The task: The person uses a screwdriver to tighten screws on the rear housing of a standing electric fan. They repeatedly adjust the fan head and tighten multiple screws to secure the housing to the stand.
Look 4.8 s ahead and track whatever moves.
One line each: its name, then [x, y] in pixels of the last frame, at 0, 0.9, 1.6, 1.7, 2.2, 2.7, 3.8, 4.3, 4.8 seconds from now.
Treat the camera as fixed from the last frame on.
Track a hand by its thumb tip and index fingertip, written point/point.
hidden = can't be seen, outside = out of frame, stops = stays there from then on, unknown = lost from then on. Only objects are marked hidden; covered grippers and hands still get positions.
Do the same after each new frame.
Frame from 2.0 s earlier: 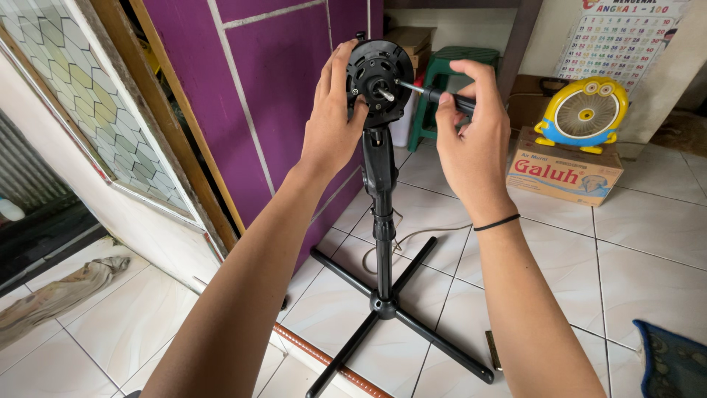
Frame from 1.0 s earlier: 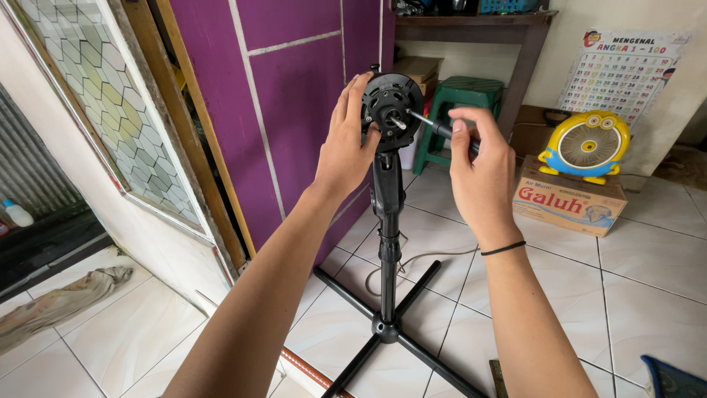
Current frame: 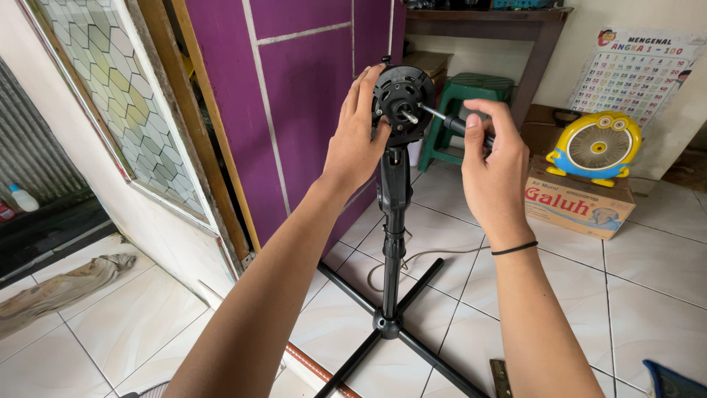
right hand: [467, 116]/[467, 101] [468, 123]/[474, 101] [471, 121]/[477, 101] [470, 117]/[463, 114] [472, 121]/[490, 90] [474, 117]/[466, 117] [467, 125]/[474, 101] [466, 118]/[463, 109] [467, 121]/[474, 104]

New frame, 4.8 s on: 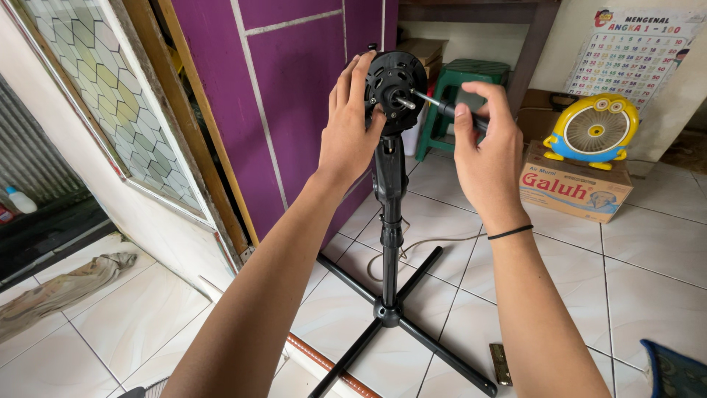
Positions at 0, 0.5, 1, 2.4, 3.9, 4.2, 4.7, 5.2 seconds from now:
black-handled screwdriver: [446, 109] [446, 113] [449, 111] [449, 100] [419, 213] [409, 202] [399, 168] [405, 166]
small metal screw: hidden hidden [417, 94] [422, 89] [393, 196] [387, 188] [381, 157] [384, 154]
left hand: [380, 112]/[370, 53] [379, 112]/[370, 55] [383, 114]/[374, 56] [380, 109]/[375, 52] [324, 203]/[319, 164] [333, 199]/[327, 162] [352, 188]/[347, 151] [351, 181]/[346, 144]
right hand: [457, 108]/[464, 90] [453, 114]/[455, 92] [437, 118]/[424, 95] [448, 110]/[430, 93] [411, 220]/[398, 199] [409, 207]/[395, 186] [403, 174]/[389, 157] [409, 172]/[395, 153]

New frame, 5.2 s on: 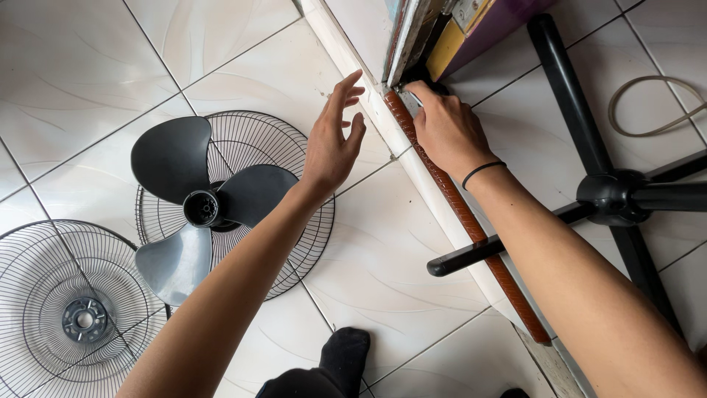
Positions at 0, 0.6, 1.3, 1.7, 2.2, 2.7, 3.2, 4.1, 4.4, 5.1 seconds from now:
black-handled screwdriver: [420, 104] [422, 141] [460, 72] [452, 51] [447, 38] [459, 26] [469, 20] [453, 16] [456, 16] [442, 11]
black standing fan motor head: hidden hidden outside [420, 11] [412, 4] outside stops
left hand: [361, 116]/[359, 73] [358, 127]/[372, 115] [387, 78]/[380, 21] [402, 61]/outside [403, 54]/outside [415, 42]/outside [422, 40]/outside stops
right hand: [424, 110]/[411, 88] [420, 138]/[405, 113] [451, 81]/[442, 28] [434, 61]/[432, 37] [439, 48]/[430, 25] [445, 31]/[440, 15] [458, 23]/[450, 10] [453, 17]/[439, 19] [446, 8]/[424, 33] [445, 22]/[455, 8]

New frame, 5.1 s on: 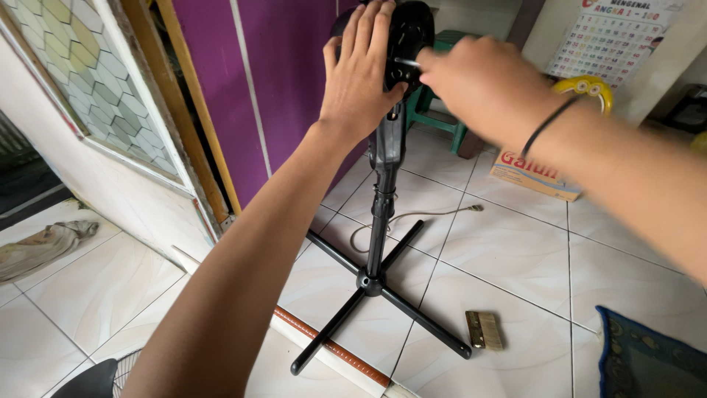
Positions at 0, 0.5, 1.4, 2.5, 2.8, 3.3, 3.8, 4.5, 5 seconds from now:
black-handled screwdriver: [422, 67] [449, 59] [448, 62] [442, 69] [445, 67] [444, 72] [440, 68] stops
black standing fan motor head: [401, 44] [402, 45] [389, 37] [389, 38] [393, 36] [394, 38] [388, 32] stops
left hand: [401, 85]/[389, 1] [404, 87]/outside [395, 100]/[370, 39] [393, 111]/[372, 60] [386, 114]/[368, 63] [385, 119]/[373, 68] [387, 118]/[371, 60] [396, 116]/[378, 64] [396, 119]/[375, 66]
right hand: [426, 78]/[434, 64] [437, 60]/[454, 34] [453, 61]/[459, 57] [463, 70]/[458, 54] [470, 71]/[468, 48] [469, 58]/[459, 54] [466, 66]/[460, 54] [460, 68]/[462, 50] [469, 58]/[451, 51]

